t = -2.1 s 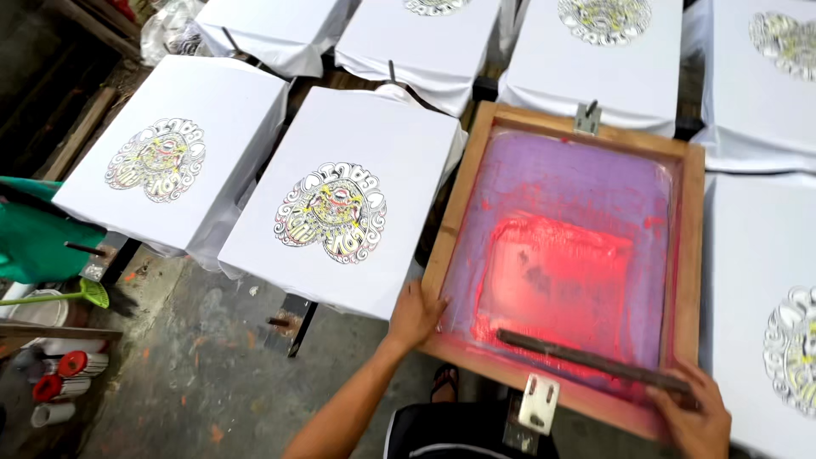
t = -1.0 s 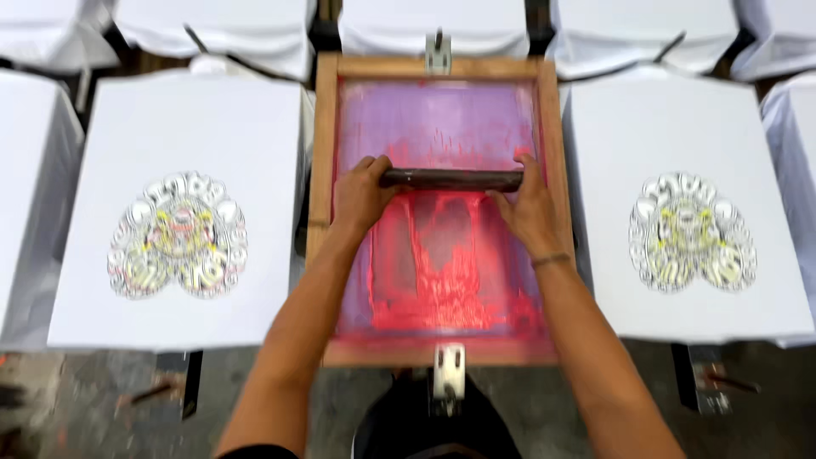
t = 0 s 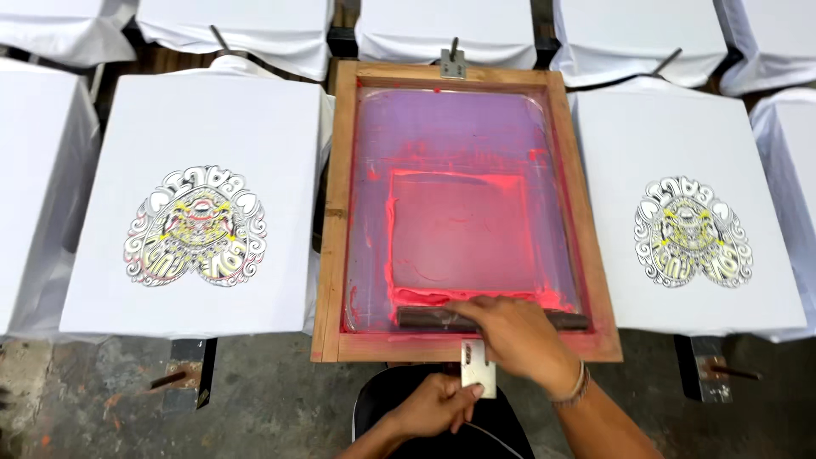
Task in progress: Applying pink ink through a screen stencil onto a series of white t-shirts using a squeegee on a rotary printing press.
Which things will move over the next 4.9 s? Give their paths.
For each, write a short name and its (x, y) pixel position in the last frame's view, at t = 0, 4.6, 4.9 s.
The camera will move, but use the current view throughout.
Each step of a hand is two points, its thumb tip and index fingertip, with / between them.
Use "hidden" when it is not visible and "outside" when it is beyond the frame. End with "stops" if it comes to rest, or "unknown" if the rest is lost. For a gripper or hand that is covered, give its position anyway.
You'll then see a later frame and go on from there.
wooden screen printing frame: (459, 204) (545, 221) (545, 221)
dark wooden squeegee: (492, 317) (563, 277) (567, 282)
left hand: (481, 389)/(468, 420) (558, 411)/(557, 379) (546, 383)/(534, 372)
right hand: (479, 332)/(445, 305) (625, 285)/(622, 277) (615, 292)/(614, 282)

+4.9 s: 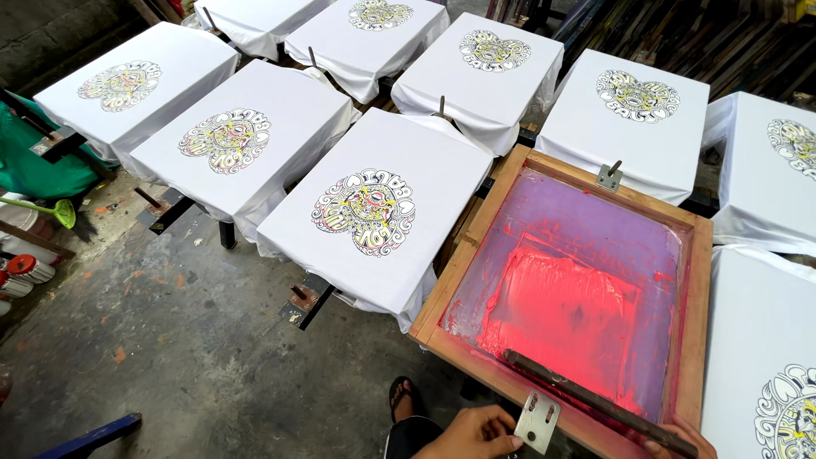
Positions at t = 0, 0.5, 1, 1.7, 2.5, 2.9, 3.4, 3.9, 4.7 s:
dark wooden squeegee: (597, 403) (596, 405) (595, 405) (583, 403) (584, 405) (572, 401) (585, 377) (600, 242) (556, 355)
left hand: (519, 441)/(515, 432) (533, 440)/(516, 437) (500, 370)/(494, 370) (448, 290)/(444, 279) (459, 302)/(445, 276) (459, 305)/(443, 272) (513, 334)/(528, 331) (553, 232)/(556, 212) (480, 331)/(501, 315)
right hand: (646, 436)/(650, 430) (645, 442)/(653, 431) (645, 441)/(660, 427) (638, 443)/(654, 428) (629, 439)/(654, 428) (614, 433)/(638, 423) (608, 417)/(660, 402) (633, 274)/(666, 252) (603, 391)/(628, 386)

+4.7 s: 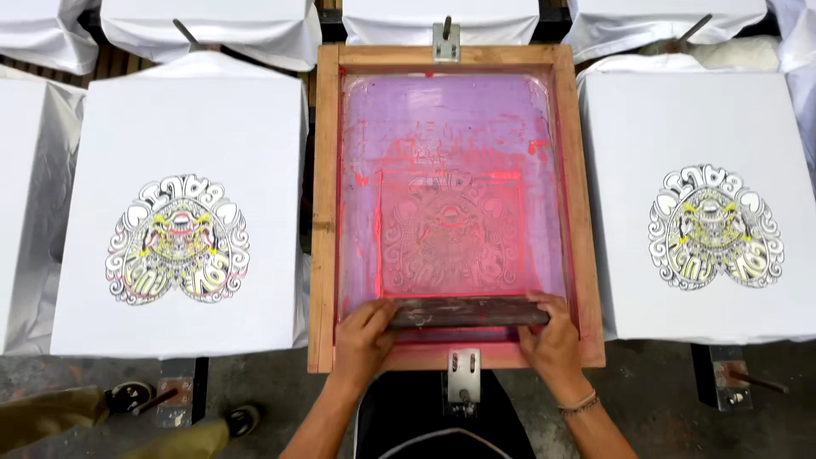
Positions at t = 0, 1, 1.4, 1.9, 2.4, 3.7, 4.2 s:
wooden screen printing frame: (451, 204) (447, 218) (439, 227) (449, 254) (450, 252) (455, 229) (464, 257)
dark wooden squeegee: (467, 311) (460, 236) (486, 351) (484, 365) (490, 363) (491, 356) (519, 377)
left hand: (384, 328)/(395, 305) (471, 408)/(456, 431) (464, 414)/(456, 429) (357, 343)/(362, 342) (315, 308)/(308, 288) (315, 304)/(310, 284) (320, 327)/(318, 328)
right hand: (522, 316)/(542, 307) (469, 247)/(431, 220) (478, 375)/(455, 341) (514, 391)/(491, 361) (556, 394)/(560, 351) (555, 380)/(560, 344) (595, 391)/(600, 352)

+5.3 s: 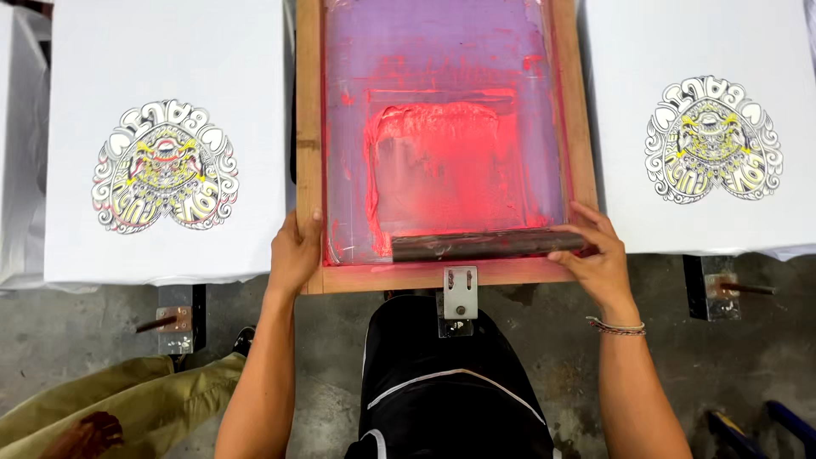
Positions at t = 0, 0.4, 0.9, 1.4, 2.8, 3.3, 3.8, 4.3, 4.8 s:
wooden screen printing frame: (444, 125) (445, 122) (445, 122) (445, 122) (438, 144) (518, 146) (493, 125) (496, 112) (496, 112)
dark wooden squeegee: (490, 245) (486, 234) (459, 180) (458, 203) (484, 259) (560, 274) (537, 225) (539, 228) (498, 89)
left hand: (322, 207)/(312, 209) (405, 246)/(363, 207) (394, 197)/(389, 186) (377, 218)/(388, 204) (302, 238)/(271, 214) (354, 221)/(358, 234) (379, 208)/(354, 212) (478, 242)/(454, 206) (444, 109)/(435, 94)
right hand: (543, 255)/(555, 226) (529, 246)/(567, 212) (511, 185)/(531, 155) (516, 211)/(524, 184) (544, 269)/(553, 234) (636, 291)/(643, 262) (596, 228)/(613, 204) (583, 235)/(615, 202) (541, 106)/(572, 63)

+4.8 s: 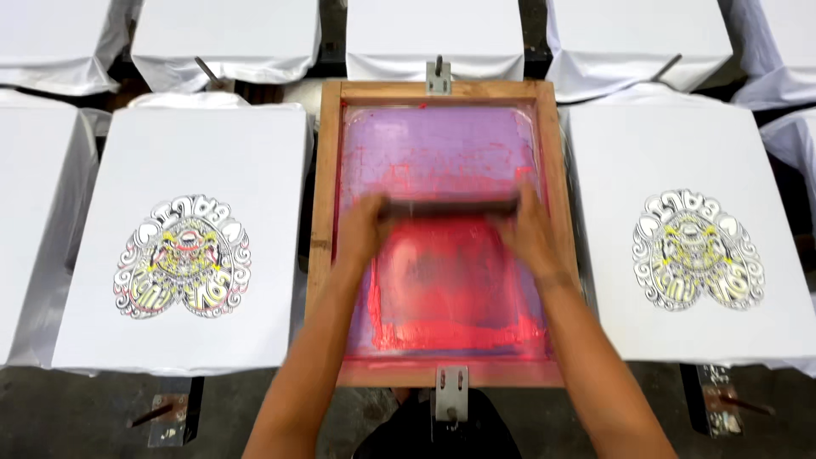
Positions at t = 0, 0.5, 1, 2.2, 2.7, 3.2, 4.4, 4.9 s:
wooden screen printing frame: (441, 229) (441, 229) (431, 238) (455, 248) (430, 253) (440, 306) (457, 225) (459, 220)
dark wooden squeegee: (449, 208) (451, 235) (448, 339) (511, 349) hidden hidden (511, 320) (512, 326)
left hand: (399, 223)/(390, 210) (395, 246)/(384, 243) (441, 417)/(412, 421) outside (302, 324)/(302, 328) (290, 369)/(298, 374) (331, 303)/(330, 306) (349, 324)/(333, 305)
right hand: (490, 222)/(514, 188) (492, 247)/(516, 220) (479, 358)/(464, 330) (564, 367)/(563, 339) unknown

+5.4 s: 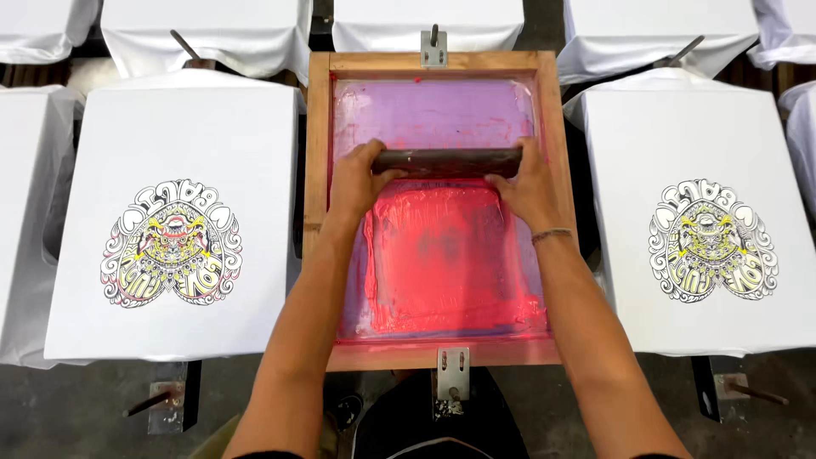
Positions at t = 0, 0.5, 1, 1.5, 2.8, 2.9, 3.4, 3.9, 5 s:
wooden screen printing frame: (439, 207) (439, 207) (439, 207) (435, 207) (469, 256) (511, 255) (553, 237) (515, 201) (511, 215)
dark wooden squeegee: (447, 162) (447, 175) (453, 315) (468, 330) (538, 369) (582, 375) (603, 329) (563, 297) (561, 317)
left hand: (399, 182)/(389, 166) (394, 198)/(384, 182) (424, 367)/(409, 353) (463, 406)/(437, 435) (339, 352)/(342, 348) (377, 356)/(378, 352) (436, 319)/(429, 315) (395, 291)/(388, 296) (510, 325)/(508, 311)
right hand: (492, 184)/(519, 151) (488, 199)/(518, 174) (508, 324)/(511, 305) (460, 334)/(420, 309) (623, 380)/(620, 345) (670, 394)/(665, 358) (673, 349)/(679, 326) (622, 312)/(632, 290) outside

